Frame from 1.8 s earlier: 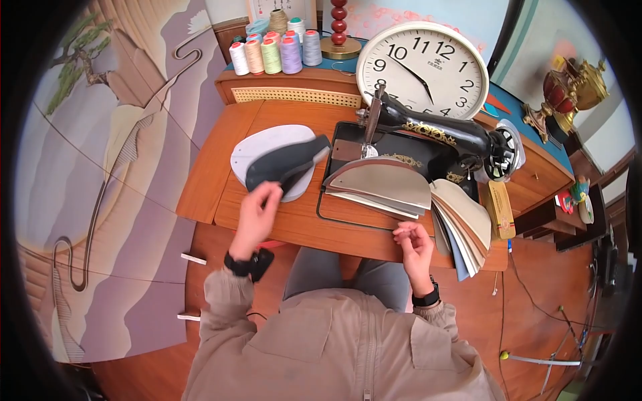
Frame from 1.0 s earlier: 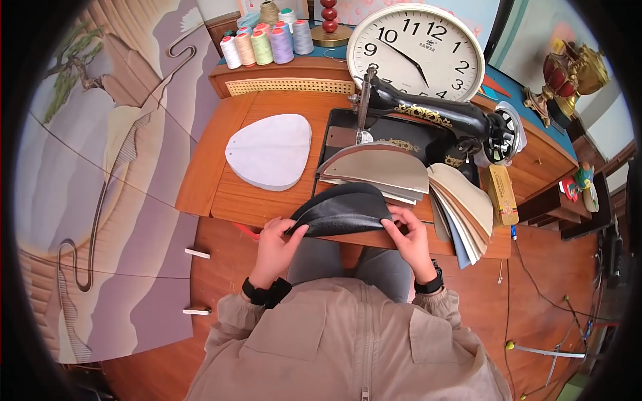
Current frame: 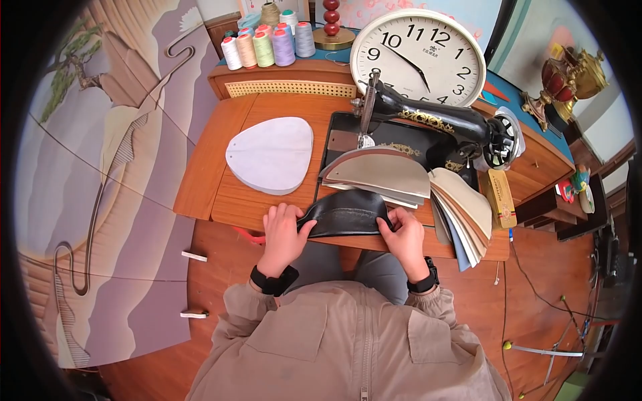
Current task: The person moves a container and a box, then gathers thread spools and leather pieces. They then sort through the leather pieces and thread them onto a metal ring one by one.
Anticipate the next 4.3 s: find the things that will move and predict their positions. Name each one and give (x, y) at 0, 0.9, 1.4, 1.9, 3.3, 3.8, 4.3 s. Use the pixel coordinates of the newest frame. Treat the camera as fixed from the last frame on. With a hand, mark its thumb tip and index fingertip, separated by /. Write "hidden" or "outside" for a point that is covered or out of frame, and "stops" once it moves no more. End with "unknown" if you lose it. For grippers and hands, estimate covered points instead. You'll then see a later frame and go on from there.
black leather piece: (344, 215) (359, 228) (373, 255) (358, 245) (384, 227) (384, 230) (375, 230)
left hand: (310, 222)/(299, 214) (340, 222)/(326, 210) (361, 228)/(367, 217) (323, 200)/(341, 200) (352, 210)/(360, 201) (351, 212)/(362, 207) (347, 225)/(352, 212)
right hand: (379, 221)/(390, 221) (389, 241)/(397, 231) (381, 252)/(384, 250) (379, 246)/(387, 244) (418, 229)/(415, 222) (420, 224)/(417, 217) (413, 228)/(410, 218)

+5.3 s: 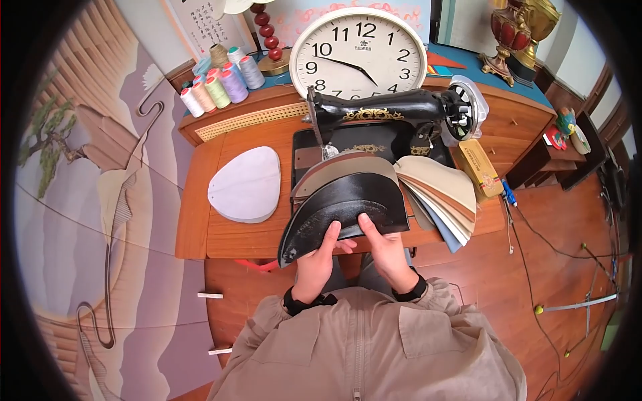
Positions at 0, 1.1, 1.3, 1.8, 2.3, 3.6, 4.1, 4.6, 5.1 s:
black leather piece: (344, 209) (294, 189) (333, 187) (346, 176) (349, 182) stops
cream leather piece with pale backing: (246, 183) (246, 183) (246, 183) (246, 183) (245, 185) (337, 239) (339, 241) (335, 226) (346, 173)
left hand: (334, 225)/(339, 215) (293, 187)/(308, 197) (316, 192)/(329, 199) (319, 179)/(319, 181) (263, 216)/(256, 201) (324, 284)/(319, 264) (305, 271)/(296, 263) (302, 256)/(300, 249) (298, 206)/(286, 188)
right hand: (362, 216)/(359, 206) (365, 211)/(350, 223) (381, 195)/(382, 216) (382, 197)/(373, 206) (368, 230)/(365, 233) (374, 243)/(365, 234) (366, 222)/(371, 222) (384, 227)/(389, 224) (392, 216)/(393, 211)

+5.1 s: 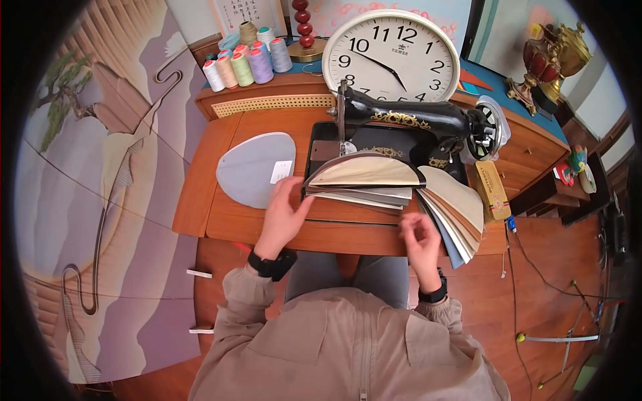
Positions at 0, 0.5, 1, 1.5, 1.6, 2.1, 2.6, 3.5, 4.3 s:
blue leather piece with grey backing: (256, 168) (256, 168) (300, 233) (338, 242) (339, 242) (333, 227) (335, 234) (332, 231) (328, 232)
left hand: (311, 198)/(301, 178) (268, 200)/(266, 194) (327, 263)/(327, 262) (313, 271)/(312, 256) (307, 258)/(303, 251) (299, 244)/(291, 242) (291, 246)/(285, 253) (295, 244)/(293, 242) (277, 235)/(279, 226)
right hand: (403, 223)/(405, 218) (385, 236)/(386, 235) (356, 251)/(347, 231) (377, 248)/(373, 236) (376, 246)/(372, 234) (376, 225)/(379, 228) (380, 230)/(385, 233) (379, 237)/(385, 236) (385, 244)/(385, 239)

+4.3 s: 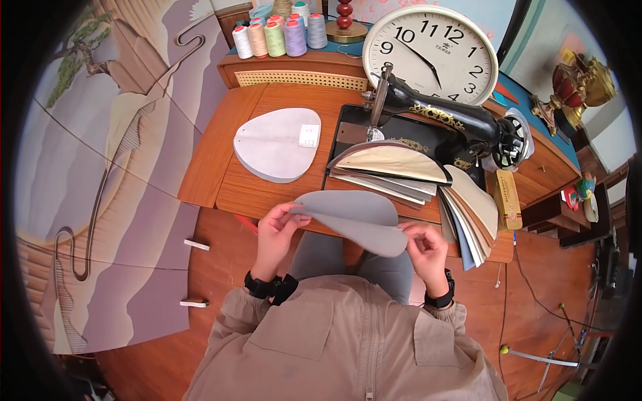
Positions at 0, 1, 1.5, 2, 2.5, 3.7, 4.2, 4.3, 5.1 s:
blue leather piece with grey backing: (351, 218) (348, 208) (344, 215) (341, 215) (341, 213) (341, 222) (352, 218) (351, 217) (363, 228)
left hand: (296, 215)/(300, 206) (291, 219)/(296, 215) (291, 214)/(294, 215) (290, 211)/(285, 213) (304, 213)/(297, 196) (330, 226)/(327, 212) (333, 225)/(337, 203) (334, 222)/(338, 201) (342, 198)/(349, 195)
right hand: (406, 237)/(408, 232) (385, 226)/(380, 225) (382, 223)/(391, 228) (380, 224)/(392, 228) (380, 226)/(391, 229) (383, 239)/(392, 235) (400, 228)/(403, 226) (401, 228)/(404, 226) (385, 231)/(382, 230)

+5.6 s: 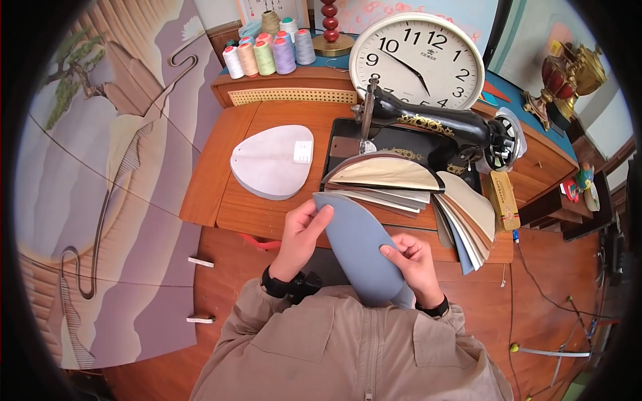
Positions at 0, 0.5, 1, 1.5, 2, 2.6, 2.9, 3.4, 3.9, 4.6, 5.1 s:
blue leather piece with grey backing: (360, 248) (365, 240) (375, 255) (372, 258) (372, 246) (371, 221) (373, 223) (370, 226) (374, 234) (384, 238) (370, 225)
left hand: (329, 204)/(338, 203) (349, 210)/(350, 199) (374, 235)/(373, 227) (364, 221)/(367, 226) (344, 207)/(355, 214) (352, 219)/(366, 218) (356, 227)/(367, 215) (358, 229)/(361, 208) (361, 229)/(365, 211) (366, 218)/(374, 208) (370, 229)/(373, 215)
right hand: (383, 248)/(381, 248) (385, 247)/(386, 245) (387, 240)/(384, 239) (378, 241)/(373, 242) (386, 241)/(382, 235) (407, 237)/(410, 233) (411, 236)/(415, 232) (409, 235)/(414, 229) (403, 241)/(403, 232) (414, 235)/(418, 231) (411, 233)/(408, 227)

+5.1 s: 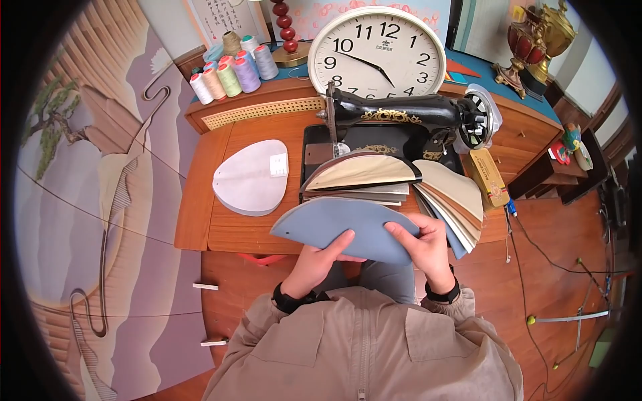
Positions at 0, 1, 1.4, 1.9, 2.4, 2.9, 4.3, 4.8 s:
blue leather piece with grey backing: (347, 227) (360, 220) (360, 210) (370, 170) (371, 174) stops
left hand: (347, 231)/(351, 216) (351, 229)/(363, 254) (348, 224)/(358, 233) (320, 180)/(332, 190) (367, 213)/(370, 183) (366, 217)/(368, 186) (258, 213)/(260, 204) (257, 212)/(259, 205)
right hand: (388, 228)/(385, 222) (374, 232)/(369, 240) (401, 223)/(391, 232) (421, 183)/(405, 194) (409, 175)/(402, 180) (376, 215)/(382, 189) (367, 239)/(365, 237) (370, 242)/(370, 240)

